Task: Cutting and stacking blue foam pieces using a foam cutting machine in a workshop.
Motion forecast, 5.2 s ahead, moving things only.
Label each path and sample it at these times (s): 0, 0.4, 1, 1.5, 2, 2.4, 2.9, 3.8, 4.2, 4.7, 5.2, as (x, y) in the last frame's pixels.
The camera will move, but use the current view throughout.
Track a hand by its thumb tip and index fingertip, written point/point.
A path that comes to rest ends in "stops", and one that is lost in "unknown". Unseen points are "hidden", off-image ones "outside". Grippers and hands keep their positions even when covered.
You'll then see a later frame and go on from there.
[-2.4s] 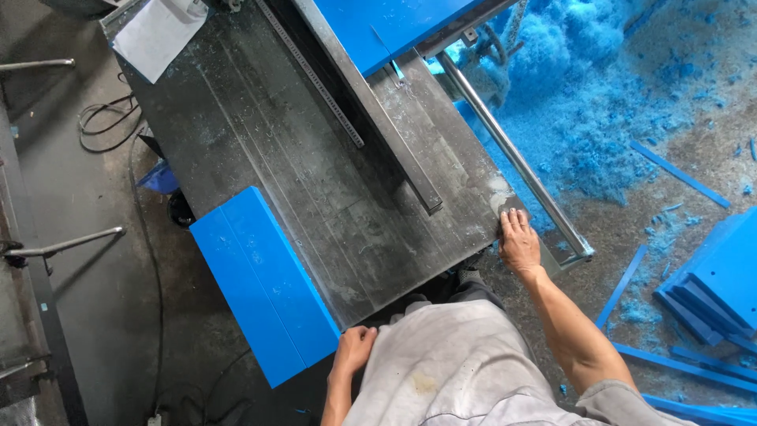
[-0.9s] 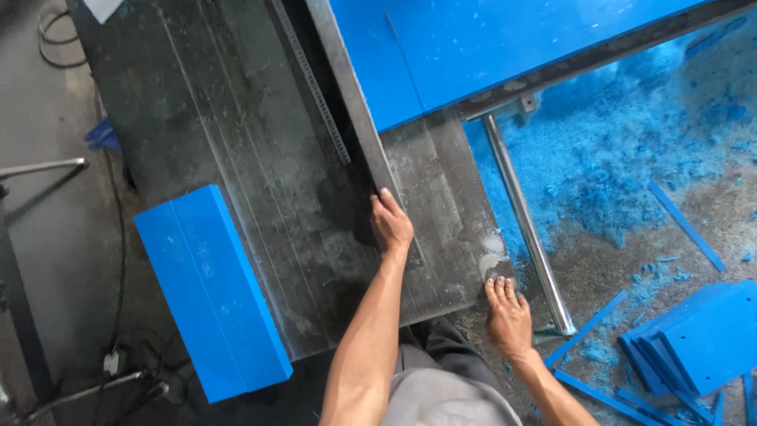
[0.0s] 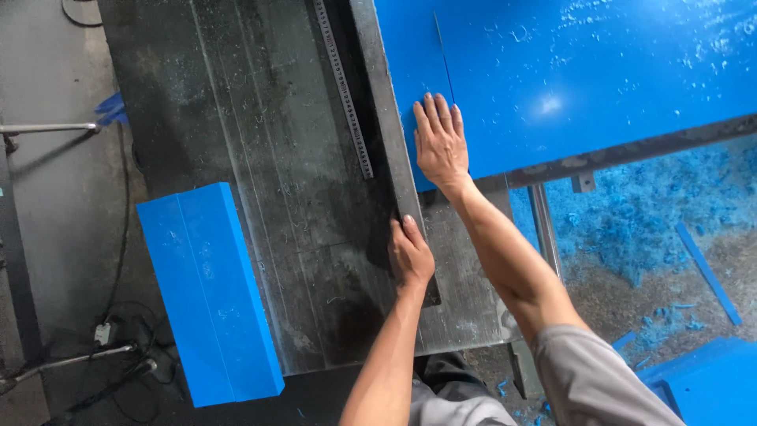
blue foam strip: (412, 83) (414, 97) (423, 113) (429, 135) (447, 196) (469, 282) (492, 417) (257, 276) (253, 282) (269, 280) (281, 273)
left hand: (410, 216)/(405, 210) (410, 214)/(405, 211) (412, 217)/(406, 210) (412, 216)/(405, 212) (414, 216)/(412, 219) (410, 228)/(399, 214) (222, 335)/(185, 334) (204, 326)/(186, 311) (205, 327)/(187, 310) (255, 184)/(231, 157) (260, 191)/(245, 174)
right hand: (421, 131)/(418, 105) (420, 157)/(421, 127) (428, 190)/(431, 162) (433, 216)/(435, 188) (451, 287)/(450, 260) (451, 353)/(469, 322) outside/(511, 425) (280, 339)/(290, 303) (288, 349)/(286, 311) (303, 388)/(324, 365) (306, 399)/(326, 369)

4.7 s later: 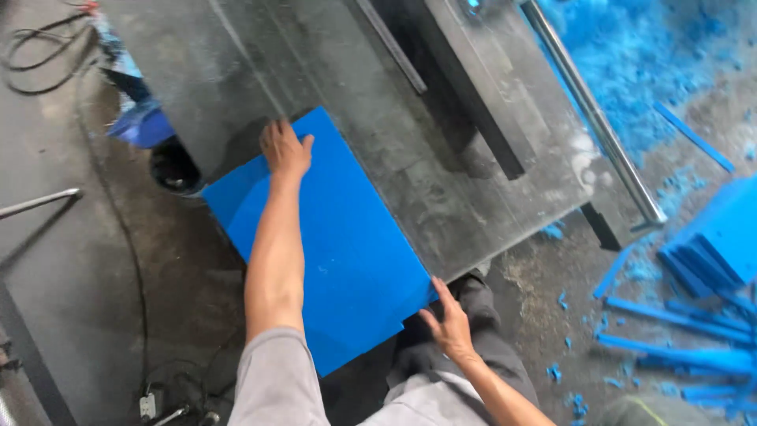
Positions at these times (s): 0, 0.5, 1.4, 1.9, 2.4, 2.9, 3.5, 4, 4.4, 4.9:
blue foam strip: (361, 213) (365, 210) (363, 229) stops
left hand: (313, 135)/(284, 112) (316, 144)/(295, 134) (451, 296)/(436, 273) (476, 268)/(466, 256) (444, 259)/(433, 250) (450, 280)/(441, 270) (455, 287)/(445, 278) (453, 287)/(454, 289) (453, 290)/(449, 282) (448, 288)/(446, 282)
right hand: (424, 307)/(439, 276) (431, 316)/(438, 283) (565, 292)/(567, 281) (608, 262)/(609, 252) (583, 275)/(581, 266) (590, 280)/(586, 269) (589, 280)/(585, 269) (582, 279)/(578, 269) (581, 273)/(578, 264) (576, 281)/(573, 270)

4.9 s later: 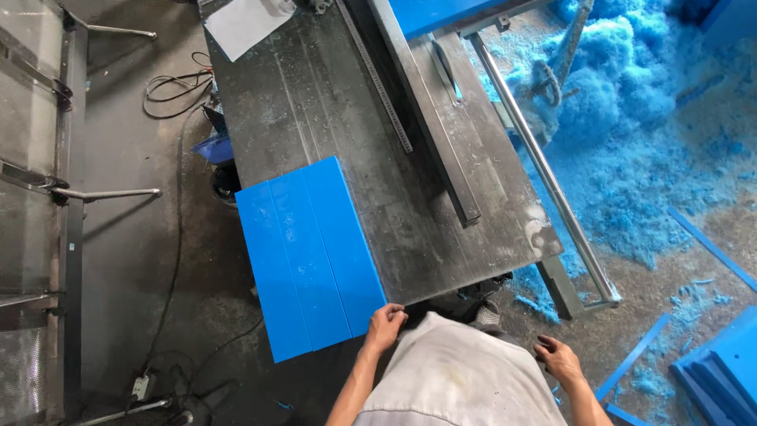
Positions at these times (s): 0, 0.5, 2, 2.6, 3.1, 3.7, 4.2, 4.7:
left hand: (401, 312)/(403, 309) (419, 280)/(421, 277) (452, 169)/(450, 182) (453, 163)/(452, 173) stops
right hand: (535, 347)/(537, 338) (536, 358)/(538, 350) (559, 223)/(558, 227) stops

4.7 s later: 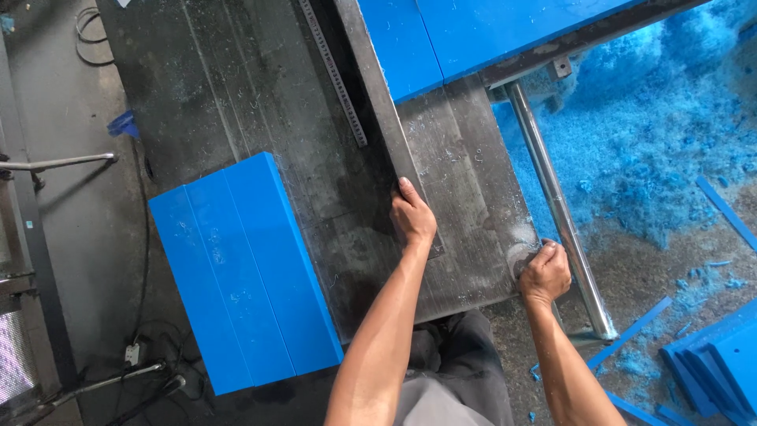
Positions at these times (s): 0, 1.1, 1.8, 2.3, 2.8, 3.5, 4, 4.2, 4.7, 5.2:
blue foam strip: (401, 45) (401, 45) (379, 5) (361, 24) (384, 71) (455, 239) (508, 394) (476, 416) (91, 343) (128, 302)
left hand: (403, 177)/(406, 182) (404, 176)/(407, 183) (401, 179)/(405, 184) (401, 180)/(401, 182) (401, 180)/(401, 179) (398, 178)/(393, 178) (308, 305)/(301, 289) (201, 314)/(182, 311) (173, 291)/(183, 278) (185, 295)/(196, 282)
right hand: (551, 243)/(546, 242) (549, 241)/(545, 237) (417, 137)/(416, 114) (409, 149)/(409, 119) (421, 177)/(418, 148) (446, 291)/(475, 249) outside/(568, 391) outside/(544, 420) (211, 340)/(227, 297) (199, 347)/(187, 311)

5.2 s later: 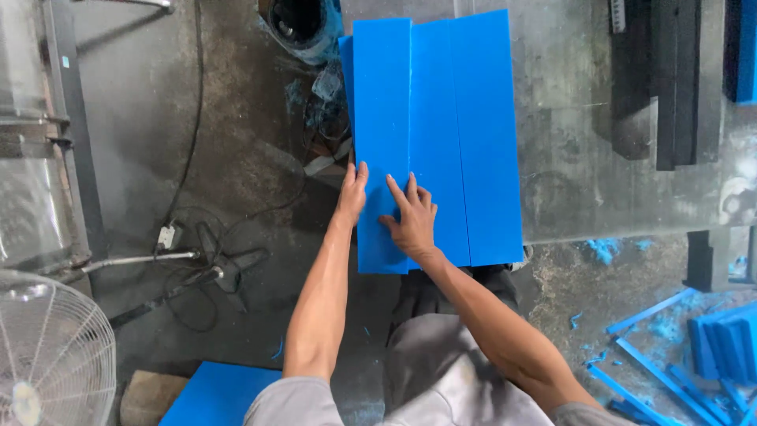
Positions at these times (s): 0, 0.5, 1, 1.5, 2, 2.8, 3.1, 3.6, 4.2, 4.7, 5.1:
blue foam strip: (383, 144) (377, 149) (376, 149) (376, 150) (382, 165) stops
left hand: (362, 166)/(353, 160) (359, 176)/(353, 161) (359, 180)/(353, 169) (364, 195)/(360, 176) (369, 191)/(371, 194) (461, 232)/(432, 214) (469, 244)/(440, 225) (475, 249)/(449, 229) (471, 240)/(445, 227) stops
right hand: (382, 223)/(391, 179) (386, 227)/(384, 181) (390, 227)/(393, 177) (397, 244)/(416, 196) (546, 283)/(556, 262) (617, 331)/(617, 321) (647, 327)/(647, 317) (620, 341)/(621, 332) (665, 294)/(662, 286) (682, 286)/(672, 285) (687, 284)/(677, 292)

